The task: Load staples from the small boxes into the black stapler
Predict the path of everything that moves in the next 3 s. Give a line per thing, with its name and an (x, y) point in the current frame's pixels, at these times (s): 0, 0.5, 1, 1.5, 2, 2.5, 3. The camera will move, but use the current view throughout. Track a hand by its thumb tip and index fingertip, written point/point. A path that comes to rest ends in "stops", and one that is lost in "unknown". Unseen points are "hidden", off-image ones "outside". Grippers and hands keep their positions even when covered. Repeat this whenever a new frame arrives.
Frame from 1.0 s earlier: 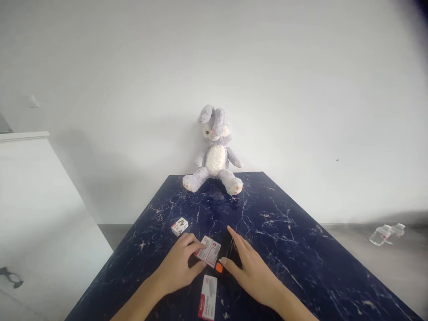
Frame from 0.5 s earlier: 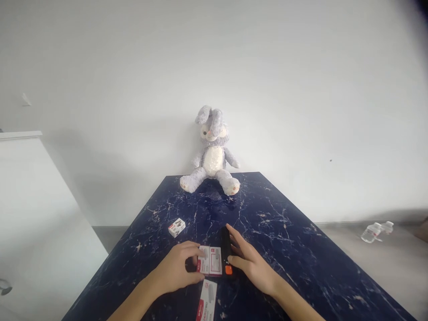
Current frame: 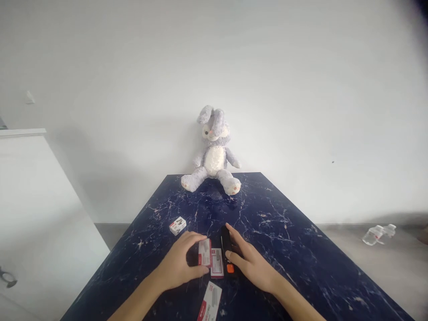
red and white staple box: (205, 252) (217, 261) (217, 257) (217, 257) hidden hidden hidden
red and white staple box: (210, 302) (210, 302) (214, 300) (215, 299) (209, 261) (214, 266) (216, 266)
left hand: (209, 271)/(211, 241) (217, 275)/(219, 240) (209, 311)/(219, 283) outside/(224, 299) (215, 276)/(214, 257) (217, 281)/(217, 239) (224, 278)/(221, 243)

